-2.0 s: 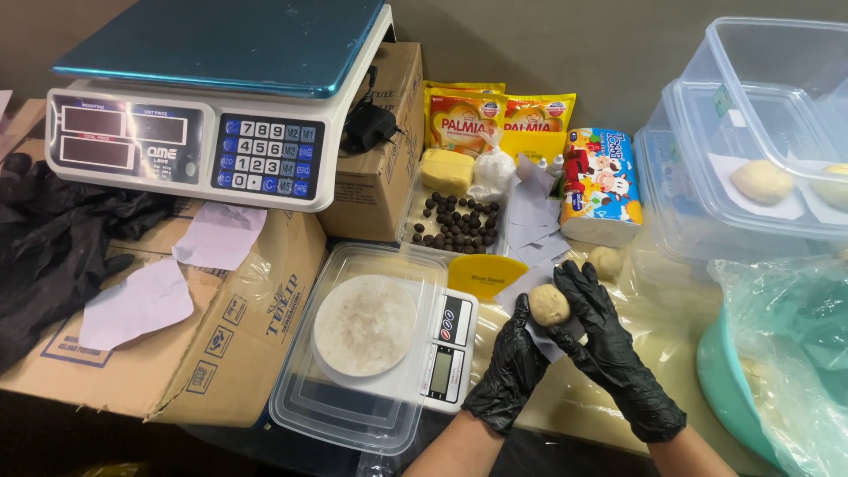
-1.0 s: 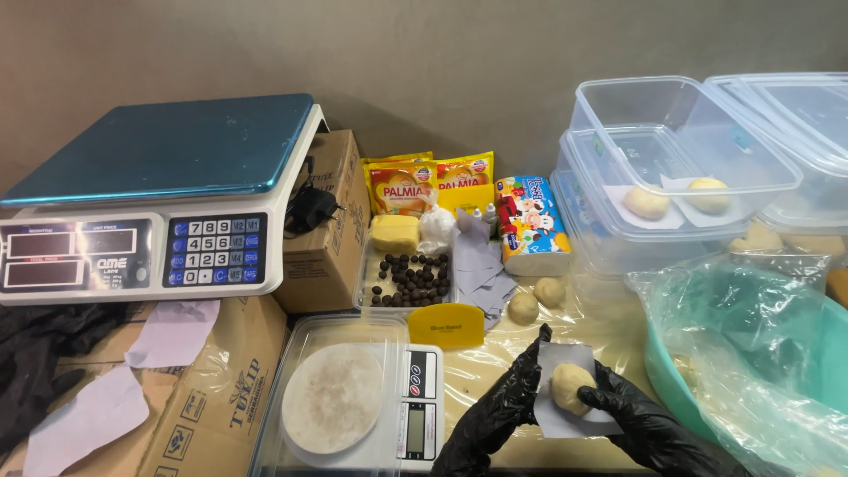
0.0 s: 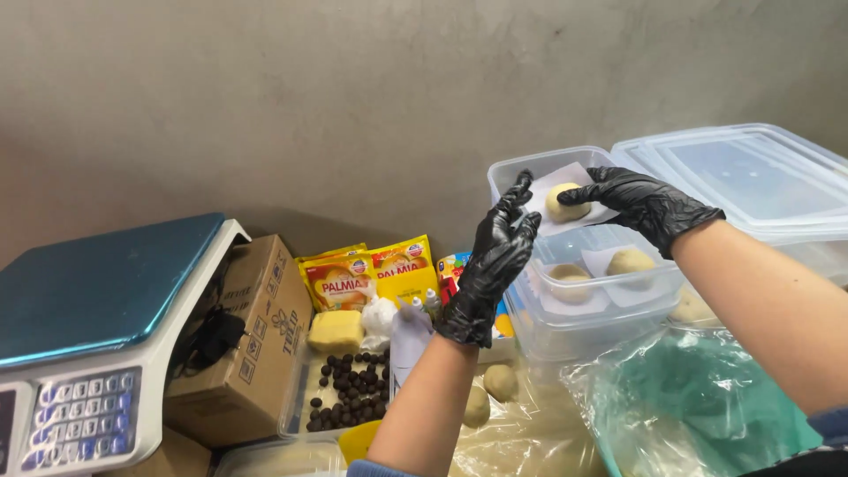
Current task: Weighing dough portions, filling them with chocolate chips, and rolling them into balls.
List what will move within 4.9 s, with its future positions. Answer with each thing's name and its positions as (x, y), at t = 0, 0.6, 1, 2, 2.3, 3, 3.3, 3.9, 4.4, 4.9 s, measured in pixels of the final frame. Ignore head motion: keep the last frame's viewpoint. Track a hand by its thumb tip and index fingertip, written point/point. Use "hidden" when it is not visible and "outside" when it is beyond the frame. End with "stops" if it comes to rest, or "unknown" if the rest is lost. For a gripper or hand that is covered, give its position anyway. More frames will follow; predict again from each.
pale dough ball: (567, 201) (550, 232) (547, 238) (540, 238) stops
white paper square: (563, 199) (565, 236) (562, 241) (562, 249) (562, 250) (548, 239) stops
pale dough ball: (474, 404) (474, 404) (474, 404) (474, 404) (474, 404) (474, 404) (474, 404) (467, 404) (474, 427) outside
left hand: (549, 200)/(540, 175) (527, 214)/(544, 202) (532, 211)/(545, 205) (536, 228)/(544, 206) (535, 225)/(547, 202) (472, 284)/(468, 245) (415, 370)/(395, 338) (444, 454)/(435, 435) (439, 457)/(433, 436) (442, 461)/(439, 440)
right hand: (563, 194)/(578, 175) (538, 222)/(544, 207) (534, 247)/(530, 229) (563, 223)/(557, 207) (562, 231)/(556, 212) (507, 200)/(503, 188) (438, 279)/(437, 265) (461, 424)/(462, 377) (466, 446)/(460, 412) outside/(461, 459)

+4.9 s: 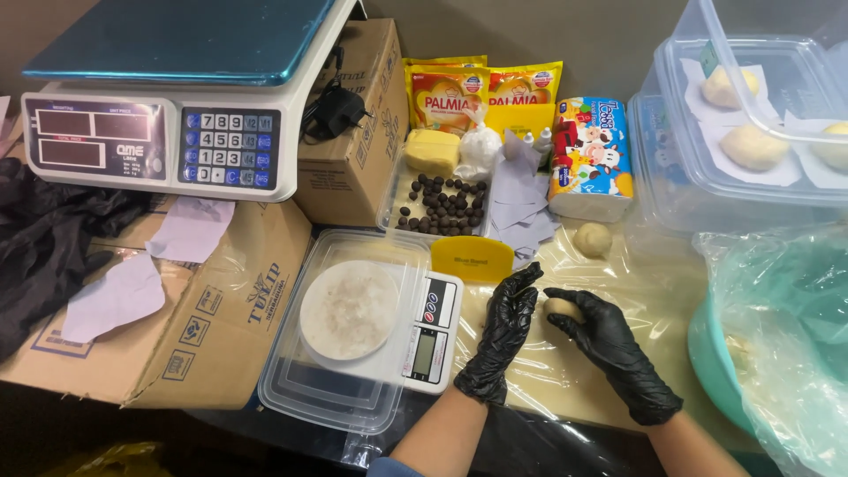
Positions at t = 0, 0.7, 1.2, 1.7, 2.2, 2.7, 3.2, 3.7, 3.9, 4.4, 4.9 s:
left hand: (536, 287)/(536, 269) (535, 288)/(535, 267) (532, 290)/(534, 263) (543, 318)/(543, 281) (555, 333)/(540, 281) (550, 340)/(542, 282) (551, 337)/(536, 283) (552, 337)/(537, 285) (553, 337)/(538, 284) (556, 346)/(537, 287) (562, 358)/(536, 287)
right hand: (546, 316)/(547, 292) (543, 323)/(544, 283) (558, 336)/(552, 287) (562, 349)/(562, 298) (546, 357)/(548, 305) (550, 341)/(550, 297) (549, 326)/(545, 287) (542, 349)/(546, 298) (542, 357)/(543, 307) (568, 335)/(557, 299) (555, 325)/(556, 280)

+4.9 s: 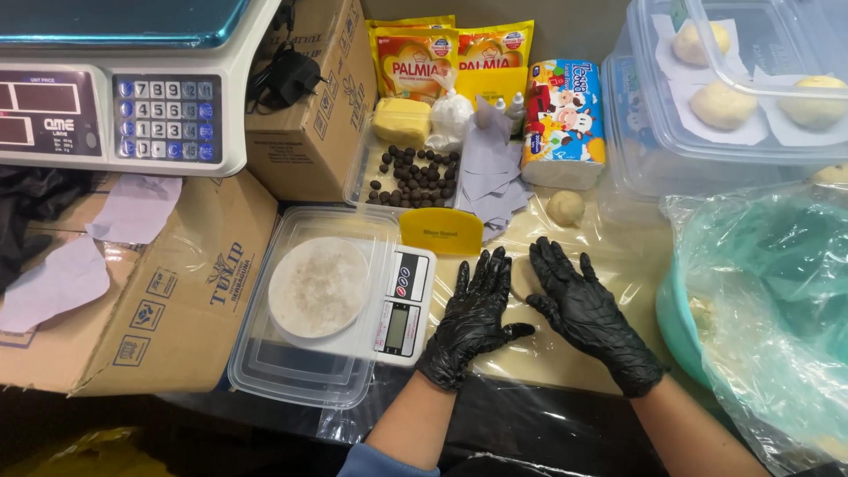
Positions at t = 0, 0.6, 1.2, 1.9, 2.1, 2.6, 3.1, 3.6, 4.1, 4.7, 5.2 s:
left hand: (533, 331)/(508, 260) (528, 328)/(508, 264) (523, 333)/(507, 262) stops
right hand: (527, 298)/(529, 253) (508, 307)/(511, 260) (515, 332)/(517, 281) (537, 299)/(538, 254) (525, 305)/(530, 257) (511, 297)/(512, 252) (503, 324)/(505, 273) (509, 333)/(510, 283) (545, 307)/(540, 262) (522, 299)/(529, 252) (503, 312)/(505, 263)

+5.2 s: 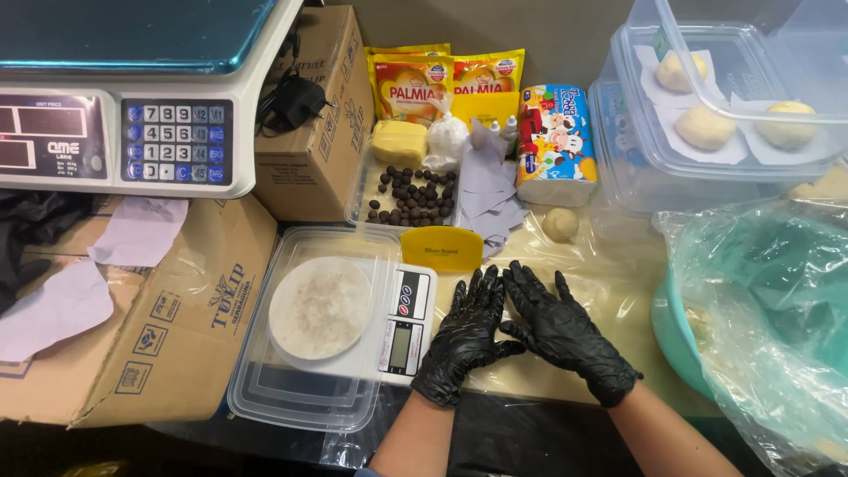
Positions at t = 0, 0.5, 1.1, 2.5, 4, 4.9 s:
right hand: (503, 326)/(504, 278) (501, 344)/(500, 293) (521, 349)/(520, 295) (521, 308)/(520, 264) (524, 342)/(527, 289) (517, 313)/(524, 260)

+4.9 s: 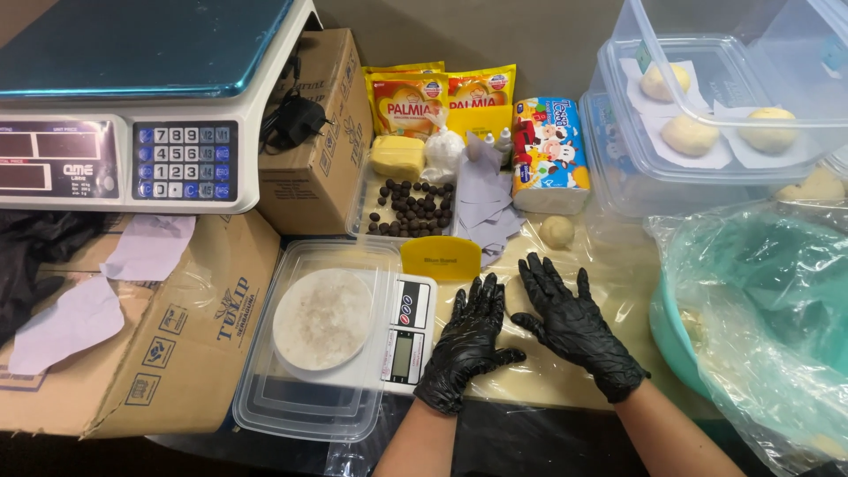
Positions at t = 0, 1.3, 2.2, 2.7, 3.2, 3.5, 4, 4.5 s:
left hand: (520, 361)/(500, 289) (526, 352)/(497, 283) (528, 351)/(502, 284) (528, 348)/(501, 284) (521, 352)/(502, 285) (528, 351)/(502, 284) stops
right hand: (515, 319)/(520, 267) (519, 352)/(520, 293) (511, 320)/(522, 266) (507, 346)/(508, 290) (508, 361)/(511, 298) (514, 356)/(518, 295) (522, 342)/(528, 282) (520, 331)/(532, 275)

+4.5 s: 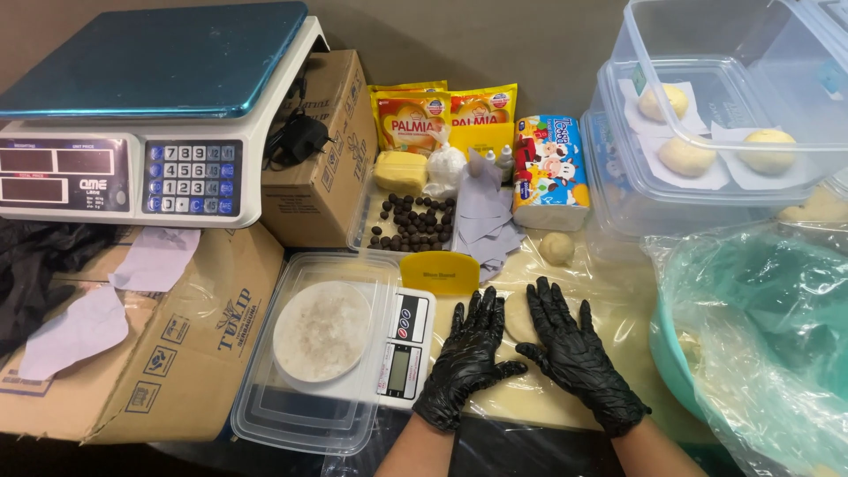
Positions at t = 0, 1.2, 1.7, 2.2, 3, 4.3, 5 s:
right hand: (518, 348)/(531, 292) (500, 363)/(505, 303) (505, 382)/(503, 319) (522, 368)/(524, 309) (509, 342)/(517, 290) (508, 358)/(513, 300) (516, 349)/(526, 292)

